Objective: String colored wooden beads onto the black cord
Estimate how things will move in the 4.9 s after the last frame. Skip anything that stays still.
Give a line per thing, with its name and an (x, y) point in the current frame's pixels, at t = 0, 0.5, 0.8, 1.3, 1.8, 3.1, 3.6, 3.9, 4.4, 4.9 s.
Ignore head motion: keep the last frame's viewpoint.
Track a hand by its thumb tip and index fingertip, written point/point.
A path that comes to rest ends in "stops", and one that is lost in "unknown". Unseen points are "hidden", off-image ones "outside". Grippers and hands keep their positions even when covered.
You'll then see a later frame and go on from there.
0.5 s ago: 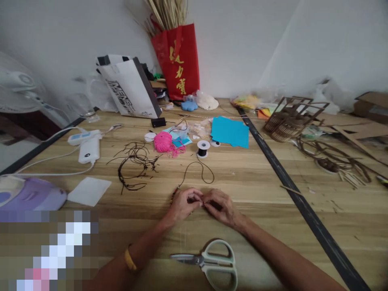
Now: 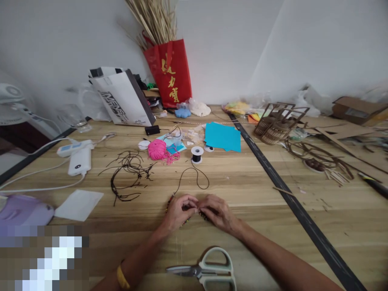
left hand: (199, 211)/(199, 204) (199, 210)/(199, 211) (199, 211)/(198, 210) (200, 211)/(198, 214) (199, 214)/(198, 214) (196, 207)/(194, 209) (196, 206)/(193, 208) (198, 206)/(194, 209) (199, 209)/(196, 212) (200, 209)/(197, 213)
right hand: (201, 210)/(199, 211) (203, 209)/(200, 210) (203, 210)/(200, 211) (204, 210)/(200, 211) (203, 211)/(198, 212) (199, 217)/(196, 209) (199, 218)/(196, 215) (203, 211)/(200, 210) (213, 213)/(210, 214) (213, 213)/(210, 216)

